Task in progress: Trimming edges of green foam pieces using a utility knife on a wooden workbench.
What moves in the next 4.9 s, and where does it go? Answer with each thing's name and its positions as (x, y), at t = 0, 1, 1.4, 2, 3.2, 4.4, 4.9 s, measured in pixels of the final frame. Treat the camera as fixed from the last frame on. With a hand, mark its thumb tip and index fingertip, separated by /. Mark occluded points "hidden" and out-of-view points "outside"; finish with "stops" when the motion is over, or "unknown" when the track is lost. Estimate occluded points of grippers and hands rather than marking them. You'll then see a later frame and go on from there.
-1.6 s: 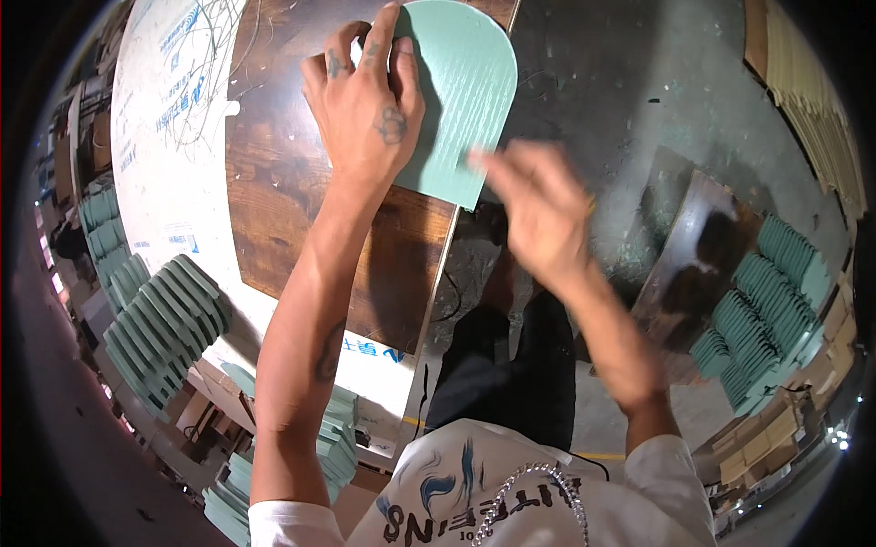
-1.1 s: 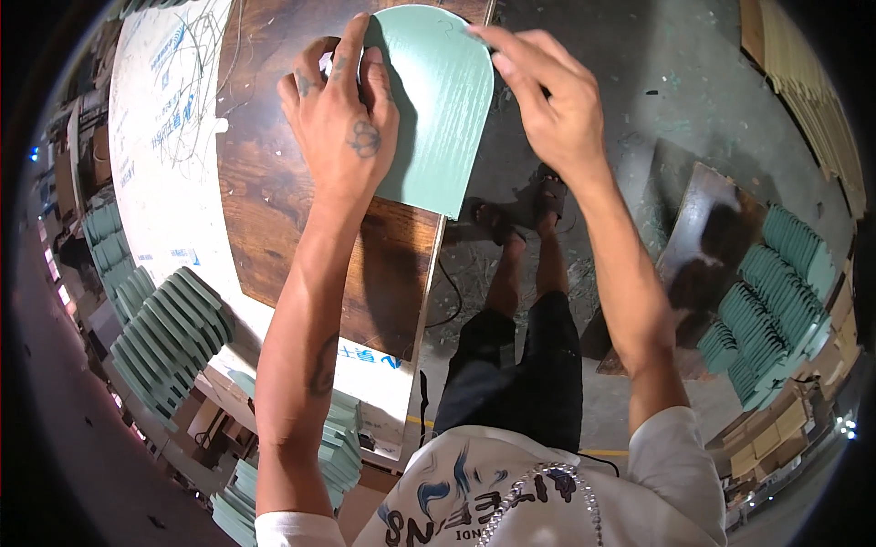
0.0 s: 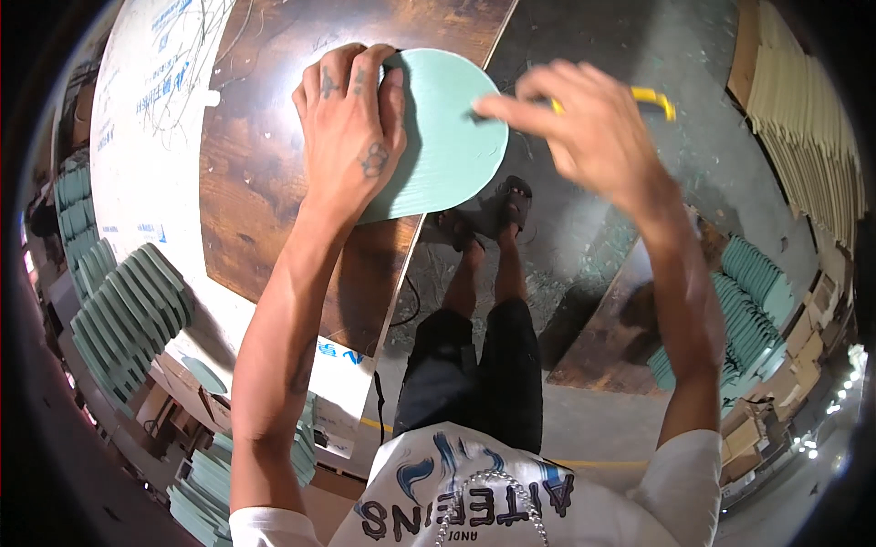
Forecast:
green arch-shaped foam piece: (427, 134) (425, 132) (430, 132) (428, 134) (418, 154) stops
yellow and black utility knife: (602, 101) (545, 99) (530, 175) (510, 172) (542, 160) (509, 130) (525, 93)
left hand: (390, 81)/(389, 49) (386, 80)/(389, 51) (380, 81)/(386, 50) (379, 81)/(386, 53) (431, 110)/(428, 48) (432, 100)/(415, 50) (407, 99)/(410, 46)
right hand: (543, 109)/(484, 106) (510, 85)/(463, 62) (515, 188)/(489, 153) (498, 180)/(504, 140) (544, 151)/(541, 112) (496, 131)/(471, 104) (482, 79)/(453, 60)

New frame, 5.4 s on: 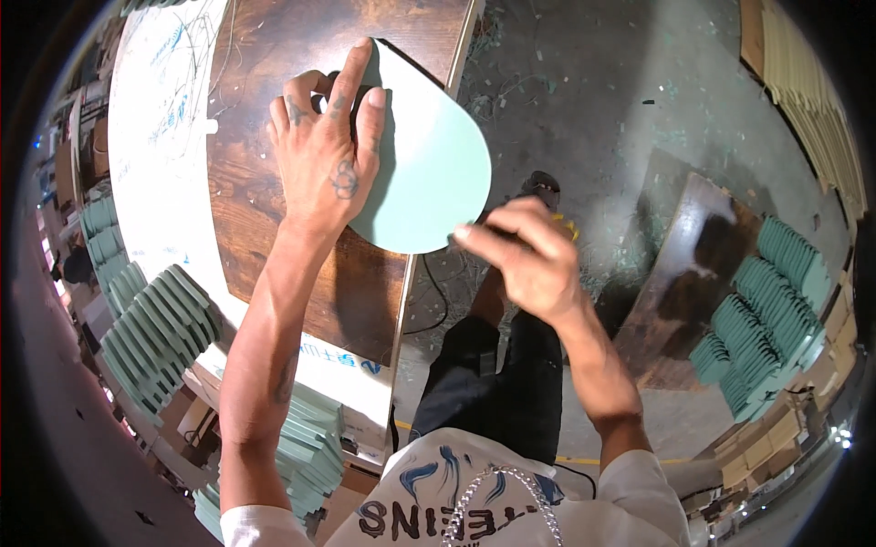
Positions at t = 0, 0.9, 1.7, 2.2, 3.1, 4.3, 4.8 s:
green arch-shaped foam piece: (415, 157) (412, 153) (416, 169) (415, 170) (422, 153) outside hidden
yellow and black utility knife: (527, 230) hidden (545, 47) (549, 125) (516, 299) hidden hidden
left hand: (379, 101)/(369, 53) (367, 101)/(340, 56) (411, 110)/(384, 69) (402, 105)/(379, 72) (392, 88)/(374, 65) unknown
right hand: (484, 239)/(452, 235) (498, 107)/(458, 88) (492, 48)/(416, 41) (517, 133)/(452, 136) (491, 295)/(483, 264) unknown

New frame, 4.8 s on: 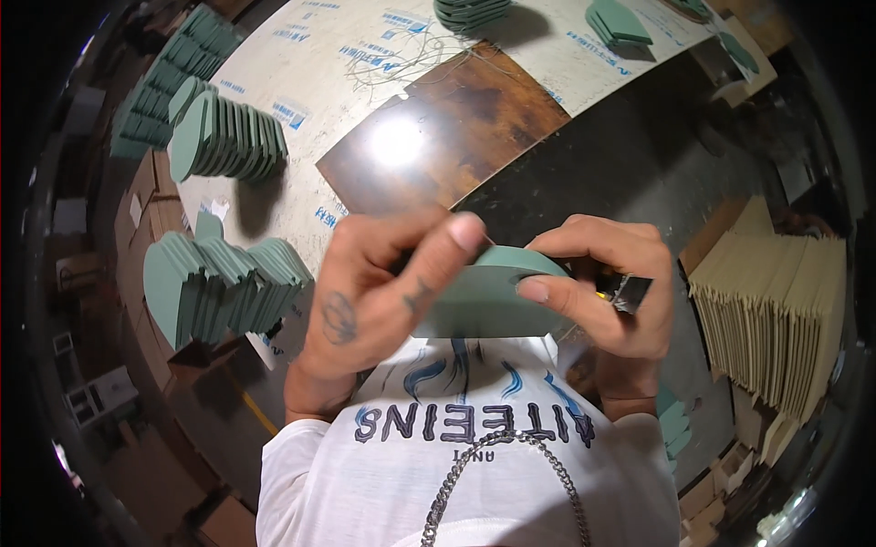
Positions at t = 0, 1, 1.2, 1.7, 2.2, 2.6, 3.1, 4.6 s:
green arch-shaped foam piece: (486, 294) (396, 304) (421, 317) (426, 336) (420, 324) (408, 323) (396, 323) (429, 248)
yellow and black utility knife: (616, 290) (590, 213) (538, 175) (434, 194) (570, 160) (587, 215) (555, 228) (531, 224)
left hand: (479, 236)/(474, 262) (384, 295)/(372, 229) (383, 310)/(362, 243) (393, 288)/(356, 198) (426, 307)/(417, 235) (402, 303)/(397, 229) (375, 310)/(372, 236) (467, 206)/(446, 187)
right hand: (523, 286)/(533, 253) (615, 192)/(554, 165) (542, 124)/(484, 78) (479, 253)/(424, 213) (575, 247)/(499, 218) (564, 301)/(526, 289) (538, 293)/(498, 285) (483, 229)/(479, 217)

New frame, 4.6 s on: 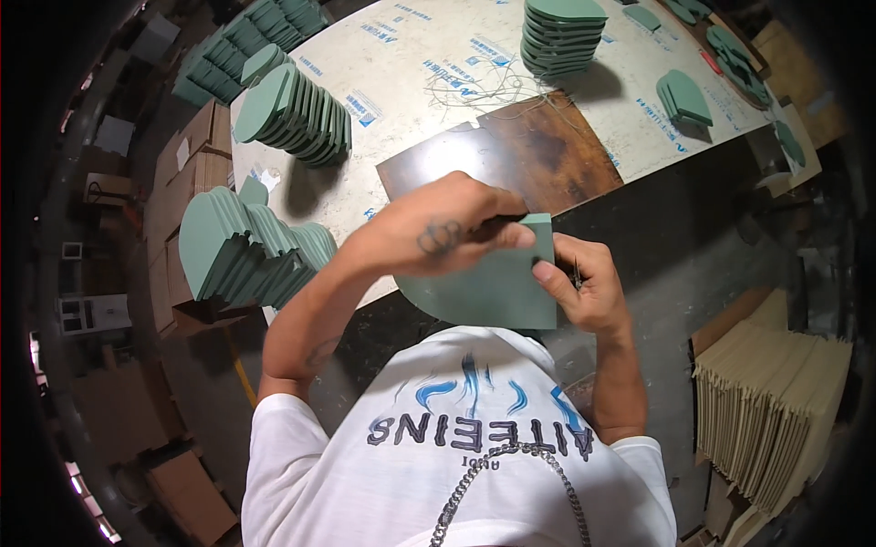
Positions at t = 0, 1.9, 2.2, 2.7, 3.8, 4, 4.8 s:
green arch-shaped foam piece: (482, 276) (204, 232) stops
yellow and black utility knife: (576, 276) (331, 307) (476, 316) (637, 333) (717, 269) (682, 285) (572, 267)
green arch-shaped foam piece: (565, 7) (565, 7) (565, 7) (565, 7) (483, 12) (518, 142) (548, 196)
left hand: (526, 247)/(507, 224) (161, 284)/(172, 284) (226, 238)/(242, 247) (613, 179)/(609, 191) (448, 22)/(455, 26) (482, 107)/(485, 117) (549, 181)/(544, 165)
right hand: (533, 271)/(531, 259) (304, 270)/(311, 285) (480, 262)/(473, 270) (634, 326)/(622, 312) (724, 256)/(708, 253) (692, 269)/(672, 267) (568, 264)/(569, 266)

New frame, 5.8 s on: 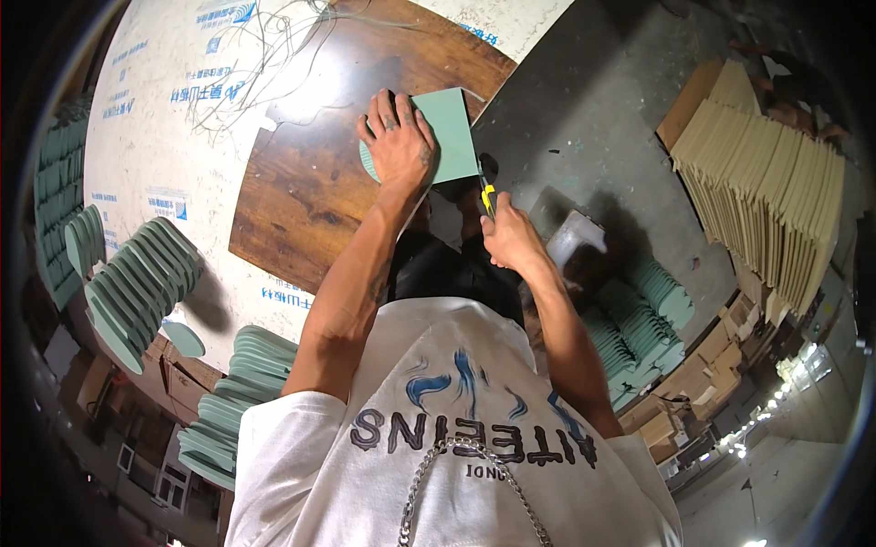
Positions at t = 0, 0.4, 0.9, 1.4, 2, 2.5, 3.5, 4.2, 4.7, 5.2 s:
yellow and black utility knife: (489, 200) (478, 194) (471, 189) (482, 205) (526, 186) (631, 399) (529, 207) (461, 221) (459, 231) (471, 216)
green arch-shaped foam piece: (424, 137) (426, 136) (423, 134) (417, 137) (438, 156) (419, 366) (403, 198) (395, 161) stops
left hand: (419, 114)/(402, 94) (416, 113)/(400, 94) (411, 111)/(395, 93) (403, 115)/(389, 96) (420, 133)/(393, 119) (352, 380)/(306, 337) (355, 243)/(358, 228) (421, 153)/(397, 118) stops
right hand: (486, 219)/(499, 216) (474, 213)/(488, 207) (468, 208)/(479, 204) (459, 207)/(464, 199) (490, 181)/(496, 169) (533, 401)/(566, 361) (527, 183)/(509, 174) (453, 223)/(464, 221) (450, 239)/(461, 242) (450, 206)/(451, 197)

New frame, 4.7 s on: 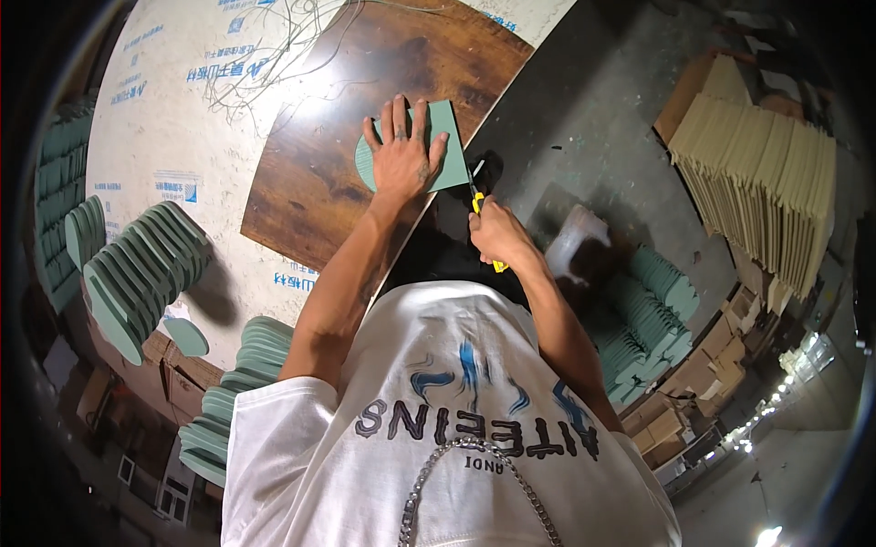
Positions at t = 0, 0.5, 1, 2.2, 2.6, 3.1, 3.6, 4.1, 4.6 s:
yellow and black utility knife: (480, 209) (489, 198) (548, 112) (594, 196) (586, 267) (579, 292) (581, 306) (568, 353) (572, 324)
green arch-shaped foam piece: (415, 148) (413, 148) (467, 81) (495, 25) stops
bunch of thin green trimmings: (274, 57) (274, 57) (274, 57) (274, 57) (305, 55) (363, 138) (564, 238) (408, 70) (403, 50)
left hand: (443, 135)/(421, 102) (440, 134)/(419, 100) (410, 45)/(397, 42) outside (330, 22)/(323, 13) (363, 113)/(362, 111) (550, 208)/(550, 202) (461, 149)/(449, 162) (418, 59)/(408, 62)
right hand: (472, 216)/(483, 221) (469, 187)/(469, 181) (525, 97)/(526, 90) (584, 180)/(581, 183) (577, 259)/(573, 263) (570, 279)/(566, 288) (574, 297)/(570, 301) (562, 341)/(556, 345) (563, 317)/(558, 322)

